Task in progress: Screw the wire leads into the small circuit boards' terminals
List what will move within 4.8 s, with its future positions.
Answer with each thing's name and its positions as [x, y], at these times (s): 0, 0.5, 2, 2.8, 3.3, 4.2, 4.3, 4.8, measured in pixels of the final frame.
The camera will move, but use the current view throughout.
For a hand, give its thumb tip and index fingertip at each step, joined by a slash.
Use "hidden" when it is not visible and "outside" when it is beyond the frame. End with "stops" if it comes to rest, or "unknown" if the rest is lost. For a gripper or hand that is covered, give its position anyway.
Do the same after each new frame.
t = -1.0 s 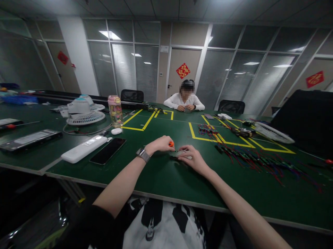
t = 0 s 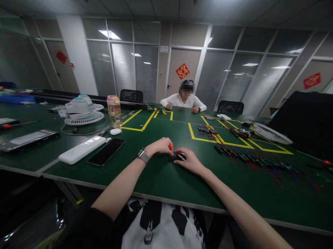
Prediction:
orange and black screwdriver: [171, 147] [169, 140] [174, 143] [167, 136] [169, 138] [176, 142] stops
small circuit board with wire leads: [180, 156] [194, 150] hidden hidden hidden hidden hidden hidden
left hand: [173, 155]/[171, 154] [173, 146]/[173, 146] [178, 146]/[177, 147] [166, 117]/[167, 124] [171, 124]/[172, 130] [184, 131]/[187, 131] [182, 128]/[188, 127] [180, 127]/[185, 126]
right hand: [175, 162]/[173, 154] [195, 151]/[196, 150] [193, 130]/[195, 129] [170, 162]/[170, 155] [171, 162]/[170, 156] [174, 159]/[173, 158] stops

